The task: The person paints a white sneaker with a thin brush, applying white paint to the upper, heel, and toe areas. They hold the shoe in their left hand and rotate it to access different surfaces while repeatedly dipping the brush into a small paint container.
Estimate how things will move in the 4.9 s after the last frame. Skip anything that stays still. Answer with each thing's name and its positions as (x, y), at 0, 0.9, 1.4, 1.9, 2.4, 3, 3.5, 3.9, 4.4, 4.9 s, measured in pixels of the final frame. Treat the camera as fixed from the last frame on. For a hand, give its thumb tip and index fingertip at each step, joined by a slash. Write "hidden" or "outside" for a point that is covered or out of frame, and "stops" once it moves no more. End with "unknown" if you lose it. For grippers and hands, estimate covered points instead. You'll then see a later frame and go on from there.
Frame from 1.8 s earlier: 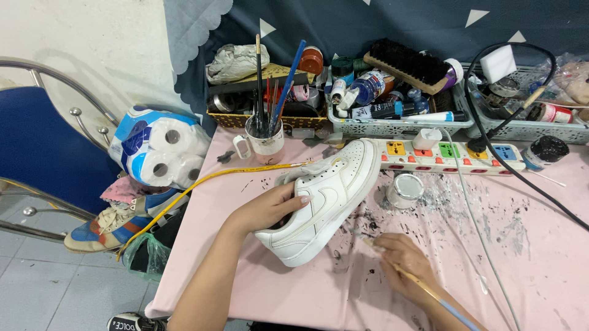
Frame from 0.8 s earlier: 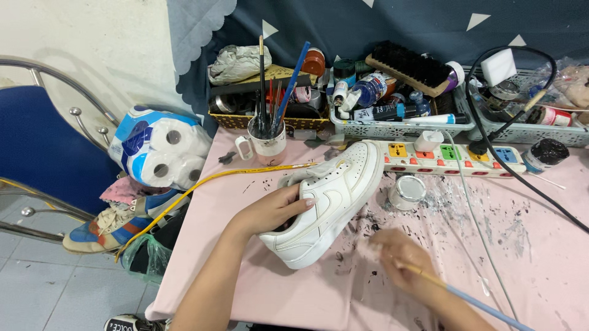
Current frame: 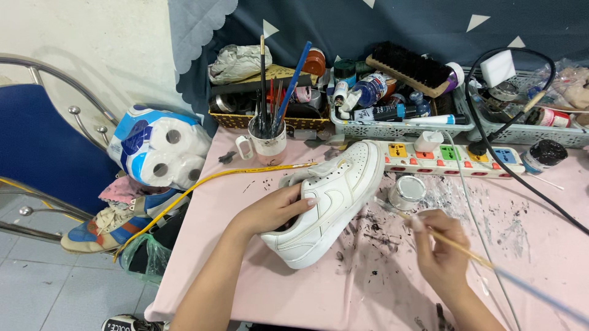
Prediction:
long paintbrush with tan and blue handle: (483, 263) (425, 293) (439, 265) (439, 272) (416, 302) (514, 172) (527, 186) (484, 220) (446, 273) (450, 267)
right hand: (415, 225)/(422, 226) (383, 237)/(392, 252) (367, 243)/(371, 256) (371, 246)/(380, 260) (363, 265)/(379, 272) (443, 179)/(450, 180) (456, 172)/(456, 182) (411, 202)/(416, 214) (381, 243)/(392, 248) (400, 214)/(404, 232)

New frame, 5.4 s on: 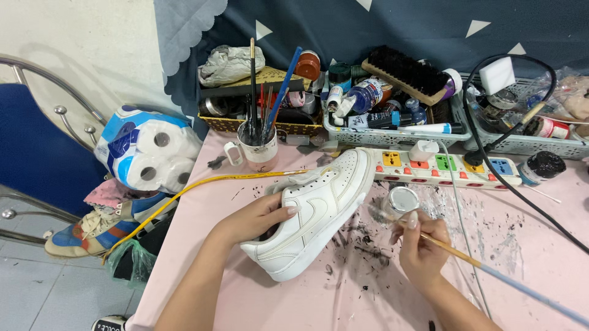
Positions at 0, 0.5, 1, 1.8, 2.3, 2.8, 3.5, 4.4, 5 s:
long paintbrush with tan and blue handle: (474, 263) (458, 267) (430, 299) (465, 267) (433, 291) (437, 291) (418, 303) (454, 264) (444, 295)
right hand: (411, 221)/(414, 231) (387, 237)/(390, 249) (363, 262)/(373, 271) (396, 231)/(399, 243) (357, 265)/(370, 269) (379, 234)/(380, 250) (361, 255)/(371, 271) (383, 239)/(386, 249) (379, 248)/(385, 255)

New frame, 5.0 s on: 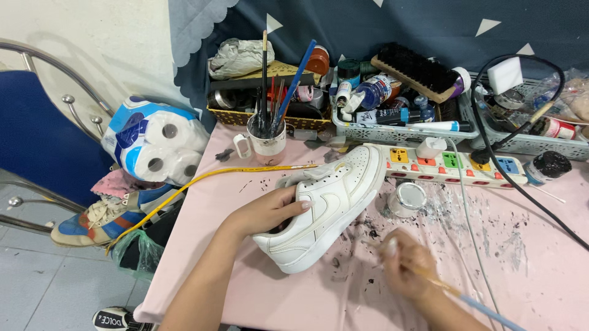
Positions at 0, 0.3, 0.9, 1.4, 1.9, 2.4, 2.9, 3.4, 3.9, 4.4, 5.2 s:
long paintbrush with tan and blue handle: (451, 290) (408, 306) (406, 310) (465, 286) (482, 218) (460, 276) (480, 254) (495, 232) (512, 202) (509, 199) (547, 209)
left hand: (309, 206)/(317, 198) (311, 205)/(319, 195) (313, 206)/(318, 200) (313, 209)/(319, 200) (311, 206)/(319, 198) (311, 206)/(315, 203) (311, 206)/(316, 204) (314, 206)/(316, 206) (313, 207)/(316, 205) (311, 207)/(315, 202) (308, 214)/(311, 211)
right hand: (386, 244)/(393, 250) (368, 261)/(379, 278) (361, 256)/(373, 269) (398, 241)/(403, 252) (410, 209)/(414, 220) (404, 221)/(417, 235) (415, 204)/(425, 214) (425, 194)/(433, 205) (439, 178)/(442, 189) (433, 187)/(433, 200) (500, 176)/(502, 186)

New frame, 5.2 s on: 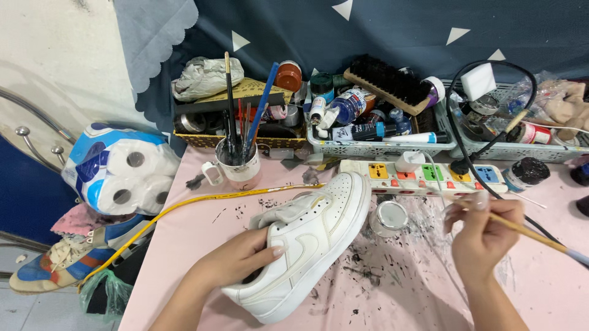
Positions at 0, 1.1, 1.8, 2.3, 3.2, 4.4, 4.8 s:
white sneaker: (302, 247) (291, 229) (289, 242) (283, 239) (281, 237) (280, 240) (277, 241)
long paintbrush with tan and blue handle: (529, 234) (525, 210) (490, 203) (495, 227) (427, 299) (413, 300) (414, 316)
left hand: (281, 251)/(286, 244) (285, 255)/(264, 250) (263, 248)/(262, 240) (251, 232)/(250, 229) (249, 230)/(247, 228) (252, 235)/(249, 230) (249, 235)/(247, 232)
right hand: (479, 198)/(482, 209) (451, 203)/(454, 208) (420, 212)/(422, 216) (416, 225)/(418, 231) (362, 268)/(370, 276) (369, 254)/(380, 263) (366, 270)/(369, 282)

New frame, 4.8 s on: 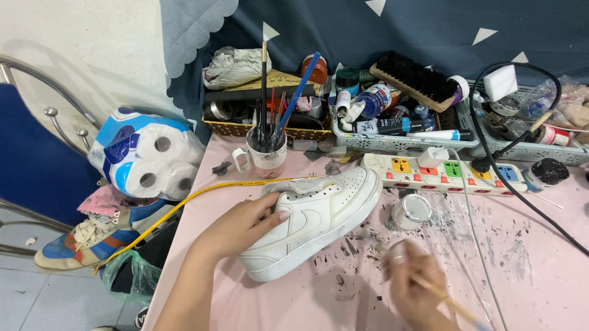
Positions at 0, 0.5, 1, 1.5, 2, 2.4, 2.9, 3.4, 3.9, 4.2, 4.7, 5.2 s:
long paintbrush with tan and blue handle: (442, 296) (412, 297) (397, 314) (367, 317) (399, 309) (408, 305) (356, 323) (370, 321) (406, 307) (360, 327) (461, 302) (495, 243)
right hand: (393, 254)/(397, 265) (377, 254)/(385, 266) (340, 275)/(342, 289) (335, 286)/(345, 295) (370, 263)/(371, 279) (340, 266)/(344, 280) (322, 290)/(334, 301) (346, 276)/(348, 277) (360, 264)/(362, 272) (313, 299)/(325, 310) (395, 253)/(400, 266) (421, 213)/(426, 223)

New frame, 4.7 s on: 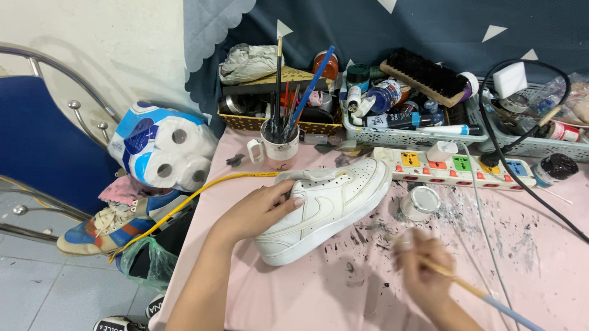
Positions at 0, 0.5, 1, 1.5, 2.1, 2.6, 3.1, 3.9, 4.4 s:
long paintbrush with tan and blue handle: (467, 287) (501, 231) (498, 248) (493, 249) (498, 256) (466, 278) (554, 219) (547, 229) (540, 246)
left hand: (300, 203)/(295, 199) (302, 204)/(296, 201) (301, 202)/(297, 201) (300, 202)/(298, 198) (297, 199)/(302, 188) (298, 201)/(301, 189) (293, 206)/(290, 195) (277, 217)/(282, 202) (320, 203)/(295, 212)
right hand: (403, 241)/(407, 253) (428, 203)/(433, 213) (418, 216)/(427, 224) (422, 208)/(432, 217) (416, 223)/(428, 231) (406, 226)/(417, 240) (494, 195)/(501, 199) (480, 208)/(484, 217) (496, 221)/(499, 229)

